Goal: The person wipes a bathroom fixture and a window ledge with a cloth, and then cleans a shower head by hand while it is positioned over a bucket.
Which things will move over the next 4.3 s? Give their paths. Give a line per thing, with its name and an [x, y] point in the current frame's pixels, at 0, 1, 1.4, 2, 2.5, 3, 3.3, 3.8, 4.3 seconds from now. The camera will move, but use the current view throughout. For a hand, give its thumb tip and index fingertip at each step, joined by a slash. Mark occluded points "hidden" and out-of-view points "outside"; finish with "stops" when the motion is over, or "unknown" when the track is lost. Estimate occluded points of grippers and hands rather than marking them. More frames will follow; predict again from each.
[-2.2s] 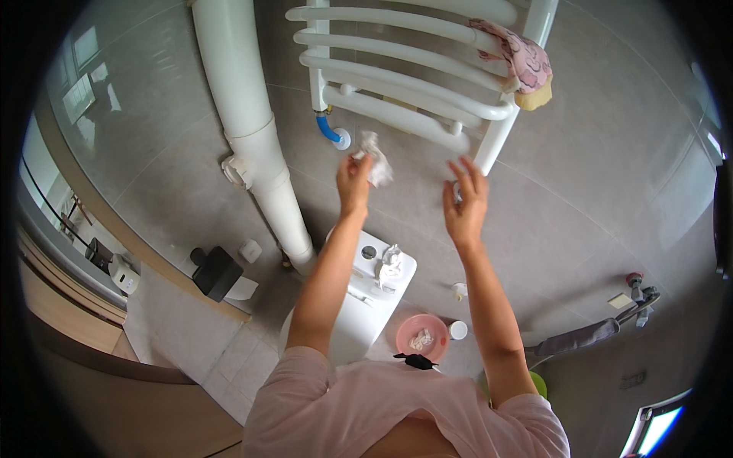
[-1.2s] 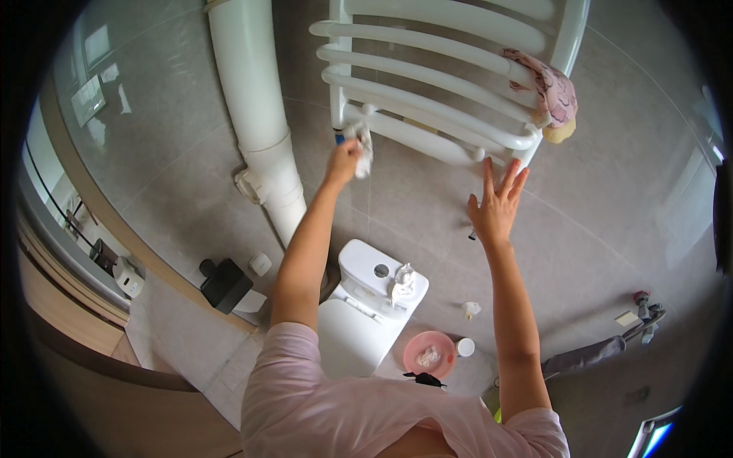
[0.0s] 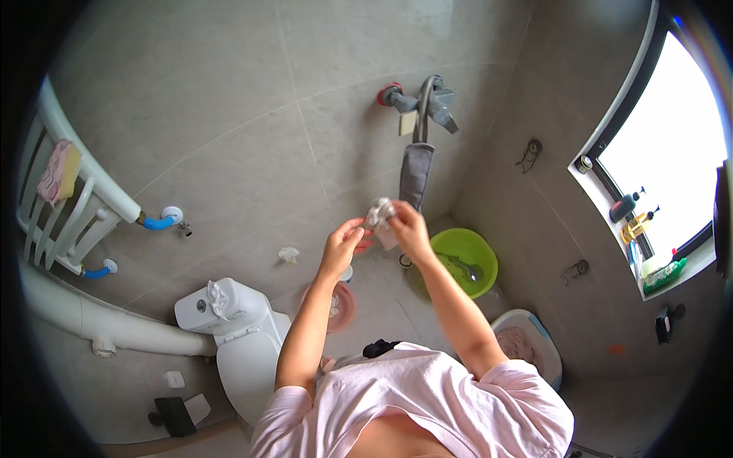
white wiping cloth: [381, 220] [449, 124] [438, 98] [432, 90] [437, 81] [381, 98] [403, 68] [376, 88] [377, 38]
left hand: [361, 228]/[366, 221] [383, 188]/[389, 188] [382, 182]/[387, 181] [394, 179]/[396, 179] [389, 172]/[392, 172] [386, 175]/[388, 174] [379, 178]/[382, 177] [382, 136]/[382, 134] [381, 128]/[381, 127]
right hand: [388, 218]/[386, 205] [450, 132]/[456, 122] [443, 97]/[438, 91] [443, 91]/[439, 88] [442, 80]/[438, 77] [384, 90]/[380, 90] [415, 66]/[410, 65] [387, 80]/[384, 76] [387, 39]/[384, 35]

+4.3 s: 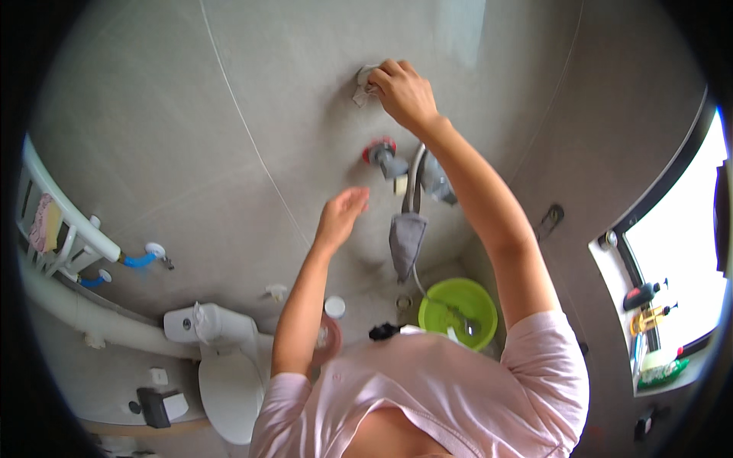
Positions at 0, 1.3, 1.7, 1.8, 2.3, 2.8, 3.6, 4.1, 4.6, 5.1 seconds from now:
white wiping cloth: [365, 84] [436, 135] [451, 142] [462, 150] [515, 260] [613, 281] [604, 260] [582, 248] [611, 310] [616, 318]
left hand: [364, 198]/[366, 194] [384, 245]/[388, 243] [387, 248]/[392, 246] [389, 249]/[394, 247] [444, 284]/[449, 283] [500, 298]/[502, 298] [533, 305]/[534, 305] [536, 310]/[536, 310] [540, 315]/[540, 315] [628, 308]/[632, 286]
right hand: [378, 85]/[375, 80] [453, 134]/[450, 128] [463, 140]/[460, 135] [470, 146]/[465, 145] [525, 260]/[521, 253] [615, 285]/[618, 284] [607, 268]/[606, 265] [581, 255]/[582, 249] [609, 321]/[613, 313] [614, 324]/[617, 318]

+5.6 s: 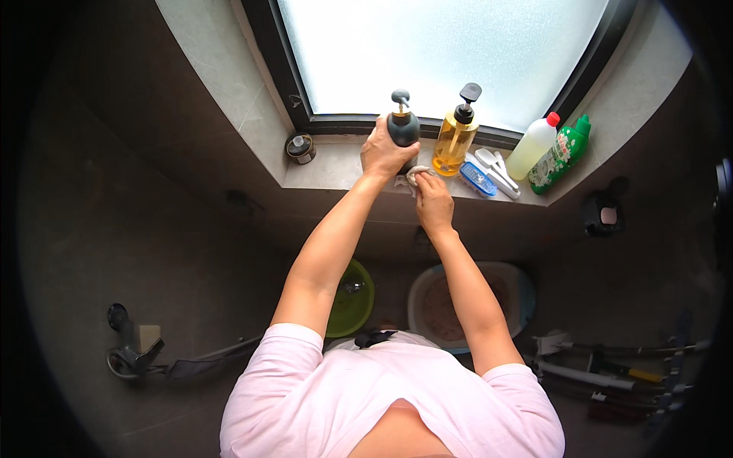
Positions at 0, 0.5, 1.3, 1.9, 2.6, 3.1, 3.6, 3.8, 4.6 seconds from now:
white wiping cloth: [415, 176] [367, 160] [385, 171] [395, 147] [400, 159] [404, 169] [426, 151] [429, 164] [418, 182]
black pump bottle: [402, 136] [328, 146] stops
yellow pump bottle: [454, 143] [454, 143] [454, 143] [454, 143] [454, 143] [429, 121] [380, 142] stops
left hand: [418, 145]/[388, 117] [343, 152]/[313, 126] [348, 151]/[317, 121] [348, 153]/[318, 122] [445, 149]/[415, 108] [445, 119]/[417, 96] [397, 138]/[365, 114] [395, 135]/[364, 114] [352, 212]/[342, 193]
right hand: [419, 188]/[418, 176] [373, 170]/[366, 161] [390, 182]/[389, 175] [394, 160]/[399, 145] [397, 185]/[404, 174] [398, 186]/[403, 173] [419, 165]/[432, 151] [425, 181]/[434, 166] [420, 194]/[422, 182]

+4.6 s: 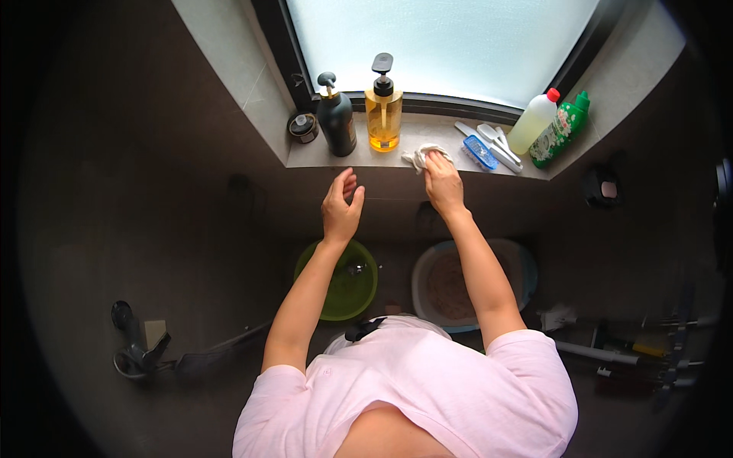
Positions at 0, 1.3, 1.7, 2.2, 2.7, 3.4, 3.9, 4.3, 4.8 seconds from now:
white wiping cloth: [425, 156] [432, 134] [430, 148] stops
chrome shower head with hose: [354, 269] [354, 269] [354, 269] [346, 270] [347, 275] [326, 269] [322, 275] [319, 258] [322, 265]
left hand: [359, 188]/[349, 169] [258, 330]/[249, 332] [236, 327]/[235, 336] [252, 321]/[263, 314] [225, 341]/[238, 329] [281, 256]/[268, 247] [216, 271]/[231, 259] [182, 321]/[199, 298] [185, 375]/[201, 351]
right hand: [426, 170]/[427, 157] [444, 140]/[453, 125] [420, 199]/[420, 188] [319, 298]/[326, 297] [312, 268]/[309, 274] [219, 271]/[222, 249] [267, 265]/[263, 257] [312, 258]/[313, 267] [304, 262]/[305, 272]

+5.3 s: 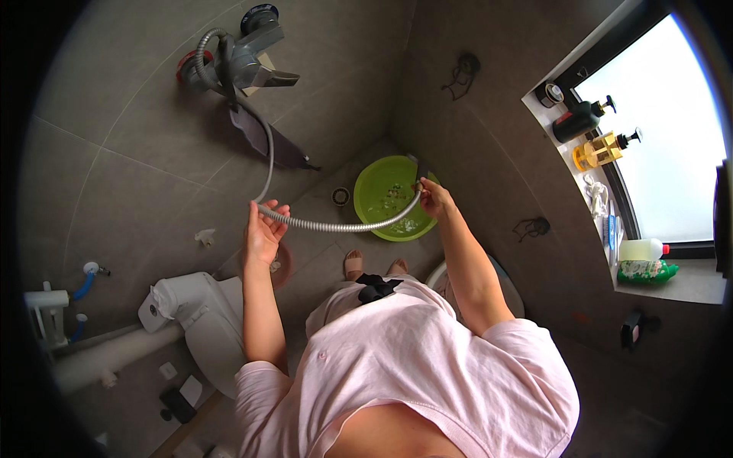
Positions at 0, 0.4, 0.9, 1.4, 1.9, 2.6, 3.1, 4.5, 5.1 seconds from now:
chrome shower head with hose: [419, 169] [427, 158] [438, 151] [426, 124] [414, 112] [414, 101] [426, 105] [431, 97] [435, 100]
left hand: [249, 203]/[271, 202] [289, 224]/[298, 227] [322, 218]/[321, 223] [416, 175]/[408, 168] [404, 161]/[404, 164] [378, 148]/[393, 152] [385, 151]/[401, 158] [398, 136]/[395, 146] [395, 131]/[385, 131]
right hand: [422, 178]/[420, 186] [432, 185]/[424, 190] [445, 176]/[437, 180] [413, 176]/[419, 170] [401, 186]/[407, 170] [432, 181]/[437, 168] [436, 147]/[438, 143] [421, 154]/[422, 150] [435, 157]/[436, 153]

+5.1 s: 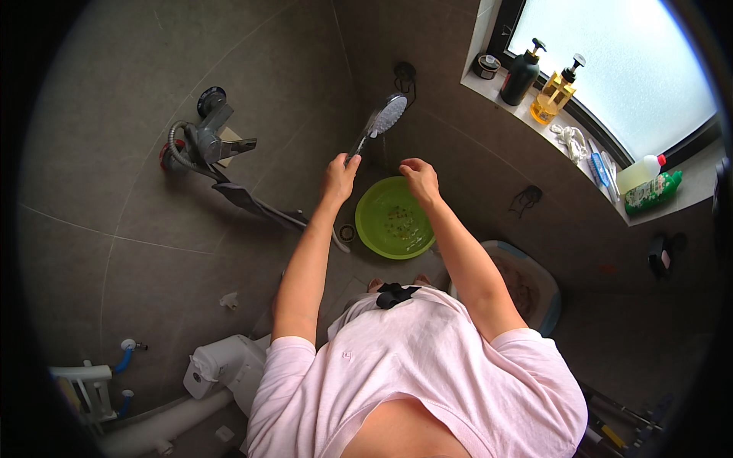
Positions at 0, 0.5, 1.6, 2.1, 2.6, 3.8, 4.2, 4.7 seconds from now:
chrome shower head with hose: [387, 116] [394, 128] [393, 132] [393, 133] [394, 132] [394, 135] stops
right hand: [402, 167]/[403, 163] [410, 167]/[411, 164] [410, 167]/[414, 159] [419, 142]/[419, 118] [420, 145]/[419, 120] [423, 131]/[413, 116] [418, 129]/[406, 117] [420, 136]/[411, 127]

